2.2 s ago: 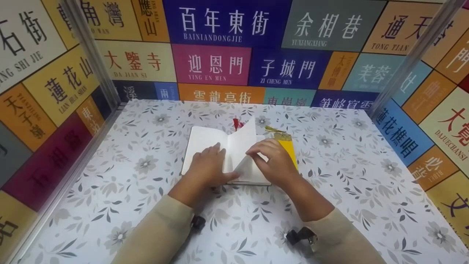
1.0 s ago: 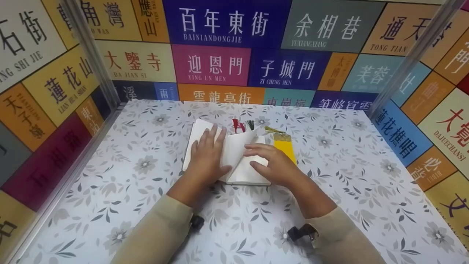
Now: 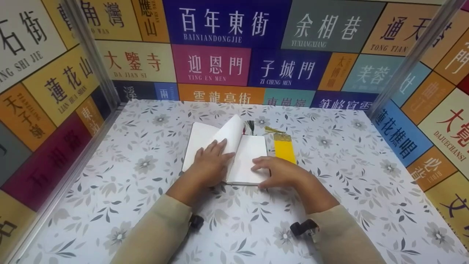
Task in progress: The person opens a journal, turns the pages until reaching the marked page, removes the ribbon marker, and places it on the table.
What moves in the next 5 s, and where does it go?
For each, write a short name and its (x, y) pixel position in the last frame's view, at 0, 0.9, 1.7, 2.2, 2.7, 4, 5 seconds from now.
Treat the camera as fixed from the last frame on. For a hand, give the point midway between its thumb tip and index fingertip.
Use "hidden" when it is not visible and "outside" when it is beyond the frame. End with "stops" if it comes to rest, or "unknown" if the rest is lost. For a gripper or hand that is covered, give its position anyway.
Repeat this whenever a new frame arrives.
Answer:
left hand: (235, 156) (233, 156) (230, 161) (230, 161) (230, 161) (234, 166) (235, 172)
right hand: (259, 176) (261, 175) (262, 176) (263, 176) (266, 173) (264, 159) (257, 150)

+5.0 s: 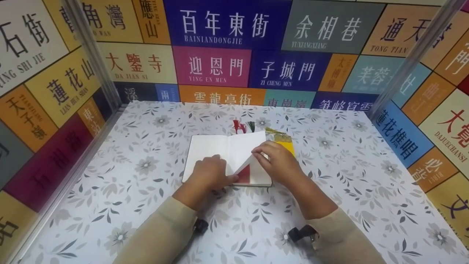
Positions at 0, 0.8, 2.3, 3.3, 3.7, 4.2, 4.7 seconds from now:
red bookmark with tassel: (243, 172) (243, 172) (243, 172) (236, 160) (247, 161) (255, 161) (259, 160)
left hand: (235, 173) (234, 155) (235, 158) (230, 162) stops
right hand: (258, 151) (257, 148) (245, 150) (235, 154) (244, 153) (257, 148) (272, 145)

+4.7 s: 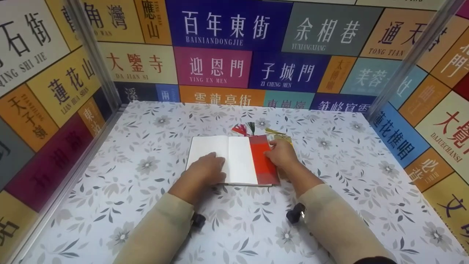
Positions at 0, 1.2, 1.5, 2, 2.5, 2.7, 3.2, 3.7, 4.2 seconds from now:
red bookmark with tassel: (263, 159) (304, 132) (309, 144) (309, 156) (312, 158) stops
right hand: (272, 145) (320, 121) (323, 132) (322, 144) (322, 143) (318, 138) (299, 137) (280, 140) (263, 161)

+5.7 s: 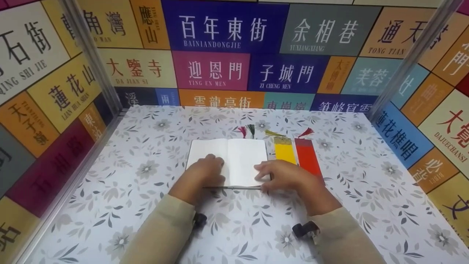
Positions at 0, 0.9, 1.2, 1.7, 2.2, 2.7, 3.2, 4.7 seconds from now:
left hand: (227, 168) (226, 168) (226, 170) (234, 169) (236, 176) (238, 171) (240, 160) (239, 158)
right hand: (262, 180) (264, 173) (264, 172) (264, 170) (258, 157) (254, 154) (255, 152) (255, 180)

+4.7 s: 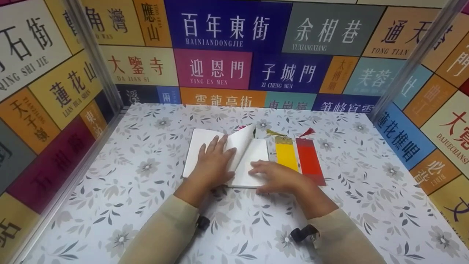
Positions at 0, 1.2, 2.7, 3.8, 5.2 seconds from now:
left hand: (240, 157) (229, 161) (231, 162) (237, 168) (235, 151)
right hand: (256, 179) (256, 178) (261, 174) (262, 154) (257, 152)

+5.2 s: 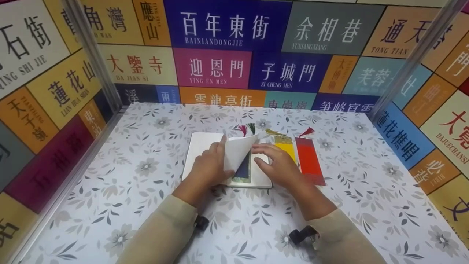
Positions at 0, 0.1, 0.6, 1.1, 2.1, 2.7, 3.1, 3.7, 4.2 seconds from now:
dark blue bookmark with green border: (243, 167) (243, 167) (243, 167) (243, 167) (238, 163) (246, 164) (256, 162) (260, 159) (265, 157)
left hand: (234, 150) (234, 147) (238, 154) (239, 160) (232, 163) unknown
right hand: (257, 151) (256, 152) (254, 156) (252, 155) (238, 155) (243, 156) (253, 155) (266, 147) (273, 146)

